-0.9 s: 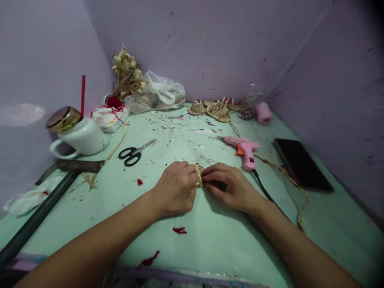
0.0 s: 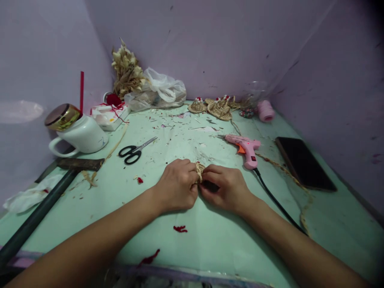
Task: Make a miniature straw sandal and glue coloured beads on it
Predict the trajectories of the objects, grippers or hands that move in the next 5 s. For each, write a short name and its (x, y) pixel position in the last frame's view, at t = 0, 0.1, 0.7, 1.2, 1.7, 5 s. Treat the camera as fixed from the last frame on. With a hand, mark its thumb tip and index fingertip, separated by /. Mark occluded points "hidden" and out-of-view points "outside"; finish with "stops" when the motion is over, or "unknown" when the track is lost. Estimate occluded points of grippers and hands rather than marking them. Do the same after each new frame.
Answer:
pink hot glue gun: (246, 146) (246, 146) (246, 146) (246, 148) (267, 214) (233, 214)
left hand: (193, 183)/(195, 186) (194, 183)/(195, 187) (191, 185)/(192, 188) (187, 182)/(188, 171) stops
right hand: (203, 186)/(200, 186) (203, 186)/(201, 187) (240, 155)/(244, 157) (245, 160)/(249, 159) (256, 229)/(245, 211) (240, 233)/(227, 209)

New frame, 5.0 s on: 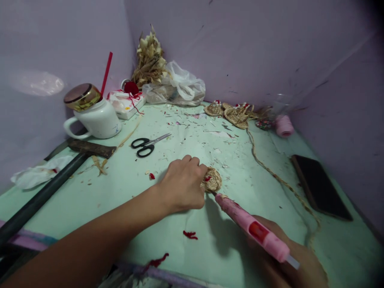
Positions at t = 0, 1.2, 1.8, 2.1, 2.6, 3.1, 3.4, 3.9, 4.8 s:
miniature woven straw sandal: (209, 180) (211, 179) (215, 174) (191, 142) (224, 166) (228, 170) (224, 176) stops
pink hot glue gun: (252, 228) hidden (257, 150) (257, 153) (260, 153) stops
left hand: (202, 187)/(203, 177) (200, 184)/(209, 168) (204, 179)/(217, 162) (185, 149)/(196, 133) (214, 171)/(226, 158) (215, 179)/(231, 162) (214, 183)/(221, 177) (218, 186)/(221, 186) (213, 186)/(220, 190)

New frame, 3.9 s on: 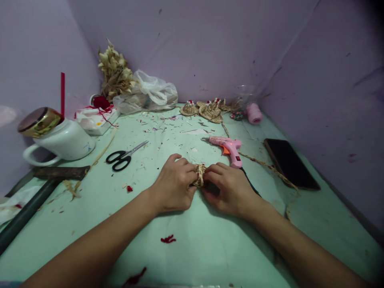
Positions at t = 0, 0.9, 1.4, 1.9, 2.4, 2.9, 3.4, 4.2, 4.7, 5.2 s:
miniature woven straw sandal: (199, 175) (198, 174) (199, 174) (188, 173) (192, 174) stops
left hand: (194, 186)/(197, 185) (189, 187)/(196, 189) (192, 184)/(196, 187) (183, 182)/(195, 166) (185, 184)/(194, 169) (186, 180)/(192, 170) (187, 179)/(187, 173) (186, 180)/(191, 169) (191, 182)/(195, 153) (186, 183)/(196, 158)
right hand: (206, 189)/(205, 186) (204, 186)/(204, 184) (203, 187)/(203, 184) (201, 185)/(203, 183) (201, 185)/(204, 184) (201, 185)/(203, 184) (218, 177)/(212, 174) (224, 168)/(219, 173) (224, 165)/(232, 178) (207, 172)/(203, 164)

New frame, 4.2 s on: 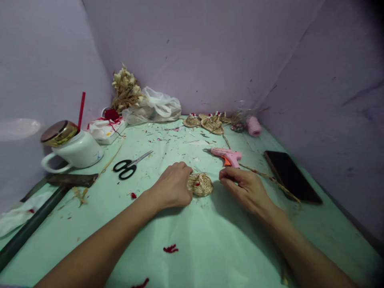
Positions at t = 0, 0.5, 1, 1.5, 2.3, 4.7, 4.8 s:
miniature woven straw sandal: (198, 185) (198, 185) (197, 184) (200, 180) (195, 175) (177, 119) (179, 129)
left hand: (188, 190)/(194, 179) (193, 192)/(198, 164) (189, 193)/(199, 169) (187, 187)/(202, 159) (178, 173)/(189, 172) (164, 122)/(168, 119) (165, 131)/(170, 130)
right hand: (225, 179)/(221, 184) (225, 176)/(233, 189) (209, 182)/(205, 175) (213, 182)/(217, 168) (228, 165)/(230, 182) outside (158, 218)/(149, 224)

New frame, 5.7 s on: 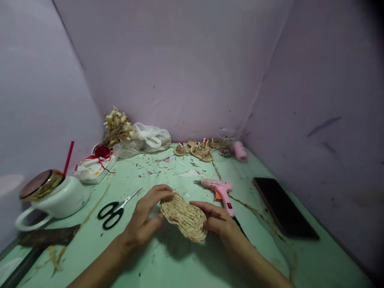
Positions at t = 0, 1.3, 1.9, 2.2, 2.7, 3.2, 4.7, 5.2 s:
miniature woven straw sandal: (184, 217) (195, 250) (192, 260) (191, 258) (195, 263) (194, 251) (204, 211) (207, 212)
black-handled scissors: (119, 208) (119, 208) (119, 208) (119, 208) (119, 208) (119, 208) (121, 206) (129, 201)
left hand: (161, 217)/(174, 199) (185, 230)/(180, 220) (176, 240)/(183, 238) (179, 237)/(182, 231) (174, 239)/(179, 240) (176, 225)/(174, 217) (113, 217)/(120, 211) (121, 213)/(126, 205)
right hand: (203, 226)/(190, 205) (189, 233)/(189, 217) (185, 248)/(184, 220) (186, 244)/(184, 221) (185, 242)/(187, 216) (202, 214)/(197, 198) (202, 210)/(202, 218) (202, 216)/(203, 215)

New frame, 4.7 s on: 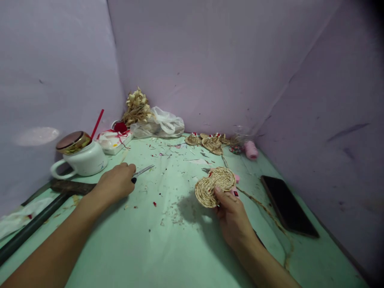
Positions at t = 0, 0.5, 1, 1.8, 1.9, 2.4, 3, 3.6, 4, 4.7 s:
miniature woven straw sandal: (215, 186) (219, 186) (230, 185) (221, 195) (221, 195) (218, 195) (218, 188) (215, 189) (189, 179) (202, 225)
black-handled scissors: (136, 174) (145, 169) (176, 191) (188, 199) (188, 199) (185, 199) (184, 197) (165, 181) (165, 174) (166, 169)
left hand: (128, 182)/(133, 179) (137, 179)/(141, 174) (181, 206)/(181, 192) (181, 220)/(191, 196) (180, 221)/(191, 200) (175, 218)/(186, 190) (182, 211)/(188, 197) (175, 187)/(172, 180) (174, 189)/(170, 174) (181, 182)/(172, 171)
right hand: (214, 185)/(212, 193) (215, 188)/(214, 190) (222, 187)/(220, 186) (206, 199)/(203, 196) (208, 198)/(203, 198) (205, 200)/(202, 203) (210, 192)/(206, 191) (209, 192)/(205, 192) (210, 193)/(205, 190) (195, 207)/(196, 194)

